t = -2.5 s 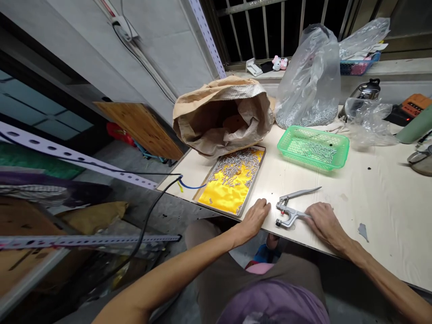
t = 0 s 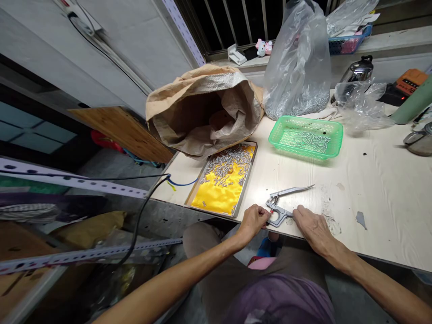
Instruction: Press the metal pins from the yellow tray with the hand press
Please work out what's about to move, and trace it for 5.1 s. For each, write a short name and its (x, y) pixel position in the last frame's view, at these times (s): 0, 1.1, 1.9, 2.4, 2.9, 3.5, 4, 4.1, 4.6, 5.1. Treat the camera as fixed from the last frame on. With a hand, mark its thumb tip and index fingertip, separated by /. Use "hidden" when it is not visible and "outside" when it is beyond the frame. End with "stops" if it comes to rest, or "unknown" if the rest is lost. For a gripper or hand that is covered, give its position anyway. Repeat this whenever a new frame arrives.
silver hand press pliers: (281, 208) (277, 208) (279, 210) (288, 211) (288, 208) (269, 208) (266, 207) (258, 215) (257, 211) (257, 211)
left hand: (268, 213)/(267, 217) (265, 219)/(265, 224) (268, 218)/(264, 226) (285, 220)/(292, 197) (289, 211)/(284, 208) (289, 225)/(298, 222) (254, 226)/(261, 224) (233, 200)/(239, 198) (229, 181)/(231, 184) (220, 190)/(224, 181)
right hand: (303, 219)/(295, 222) (288, 182)/(287, 186) (288, 214)/(285, 197) (294, 222)/(292, 195) (292, 208)/(295, 213) (289, 189)/(289, 191) (254, 210)/(257, 214) (254, 196)/(254, 202) (266, 157)/(265, 159) (206, 183)/(212, 186)

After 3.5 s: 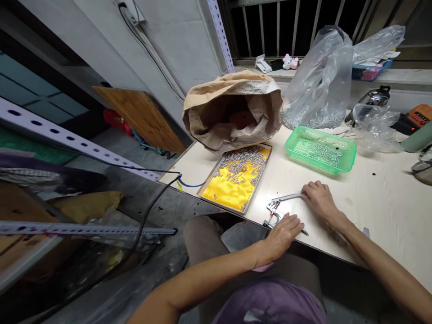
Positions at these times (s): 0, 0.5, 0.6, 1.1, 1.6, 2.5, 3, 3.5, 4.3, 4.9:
silver hand press pliers: (278, 211) (278, 209) (271, 215) (273, 211) (273, 211) (279, 213) (281, 213) (282, 212) (290, 218) (296, 215)
small metal pin: hidden hidden hidden hidden (234, 181) (269, 212) (269, 216) (270, 216) hidden hidden
left hand: (296, 230)/(305, 229) (265, 225)/(270, 225) (246, 197)/(252, 197) (242, 179)/(243, 182) (235, 186)/(239, 178) (266, 215)/(267, 216) (270, 218)/(264, 220) (270, 221)/(267, 222) (286, 223)/(291, 210) (295, 220)/(292, 214)
right hand: (299, 195)/(298, 197) (264, 210)/(266, 215) (268, 196)/(266, 203) (287, 161)/(284, 164) (228, 176)/(230, 181) (292, 221)/(291, 226) (292, 221)/(292, 227) (290, 221)/(290, 214) (294, 223)/(291, 204) (300, 218)/(300, 219)

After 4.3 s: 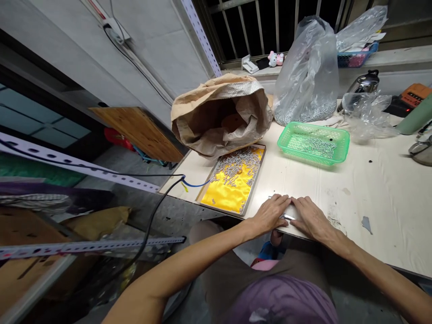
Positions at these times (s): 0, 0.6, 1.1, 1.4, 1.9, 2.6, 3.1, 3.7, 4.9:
silver hand press pliers: (287, 214) (294, 211) (275, 209) (271, 216) (268, 203) (275, 211) (278, 210) (277, 210) (296, 210)
small metal pin: hidden hidden hidden hidden hidden (251, 182) (270, 213) (269, 215) hidden
left hand: (285, 220)/(289, 206) (294, 216)/(291, 210) (295, 224)/(302, 219) (297, 232)/(302, 230) (283, 217)/(288, 218) (248, 184)/(251, 186) (269, 215)/(264, 220) (271, 218)/(263, 221) (295, 217)/(296, 206)
right hand: (293, 219)/(289, 201) (299, 213)/(299, 214) (302, 202)/(300, 197) (274, 206)/(271, 211) (264, 181)/(260, 172) (286, 217)/(285, 217) (290, 216)/(290, 222) (289, 220)/(291, 191) (303, 214)/(299, 208)

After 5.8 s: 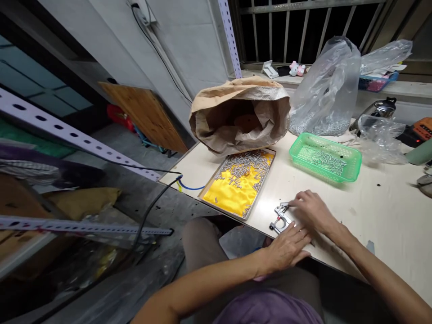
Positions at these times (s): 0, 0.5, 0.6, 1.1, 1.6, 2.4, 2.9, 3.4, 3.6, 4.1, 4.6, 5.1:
silver hand press pliers: (283, 219) (280, 219) (280, 219) (280, 219) (280, 219) (289, 219) (289, 219) (285, 222) (284, 222) (287, 222) (301, 224) (295, 215)
small metal pin: hidden hidden hidden hidden (237, 192) (278, 217) (277, 221) (275, 224) (274, 224) hidden hidden hidden
right hand: (295, 207)/(291, 208) (296, 178)/(291, 176) (318, 161)/(315, 158) (278, 192)/(274, 192) (238, 188)/(237, 195) (301, 231)/(297, 233) (300, 230)/(298, 234) (296, 235)/(299, 203) (296, 233)/(298, 205) (299, 233)/(297, 214) (305, 230)/(305, 223) (305, 229)/(305, 217)

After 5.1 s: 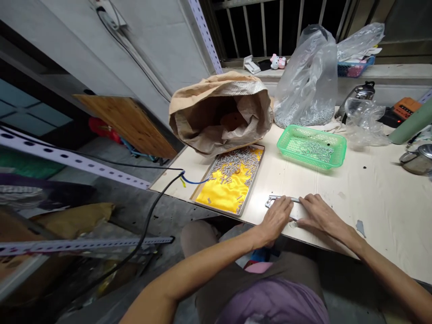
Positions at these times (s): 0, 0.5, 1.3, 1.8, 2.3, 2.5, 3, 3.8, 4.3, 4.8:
silver hand press pliers: (287, 206) (272, 213) (277, 212) (276, 212) (277, 210) (276, 211) (275, 212) (276, 213) (291, 212) (289, 206)
small metal pin: hidden hidden hidden (258, 207) (267, 213) (267, 214) (266, 215) (267, 216) hidden hidden
left hand: (290, 217)/(296, 207) (301, 244)/(303, 229) (238, 197)/(237, 203) (256, 207)/(257, 208) (269, 215)/(263, 218) (267, 219)/(262, 221) (268, 221)/(261, 223) (270, 217)/(263, 221) (289, 221)/(290, 206) (288, 211)/(290, 204)
right hand: (297, 218)/(296, 206) (277, 203)/(273, 204) (316, 149)/(315, 143) (290, 218)/(289, 224) (291, 217)/(291, 222) (291, 218)/(291, 223) (288, 220)/(290, 202) (292, 220)/(292, 205) (296, 220)/(294, 206) (294, 212)/(293, 204)

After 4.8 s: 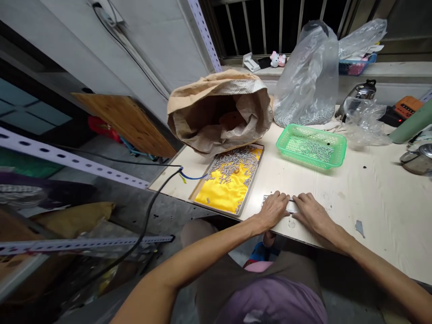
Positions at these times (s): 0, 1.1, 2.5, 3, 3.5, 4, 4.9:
silver hand press pliers: (289, 205) (275, 208) (276, 208) (275, 209) (274, 210) (284, 210) (284, 201)
left hand: (288, 211)/(290, 203) (244, 189)/(247, 190) (269, 212)/(262, 215) (268, 220)/(261, 224) (270, 221)/(260, 224) (280, 221)/(282, 206) (287, 218)/(291, 213)
right hand: (294, 212)/(292, 204) (302, 141)/(298, 137) (290, 213)/(291, 221) (289, 216)/(289, 222) (289, 221)/(286, 190) (290, 216)/(287, 208) (296, 213)/(293, 201)

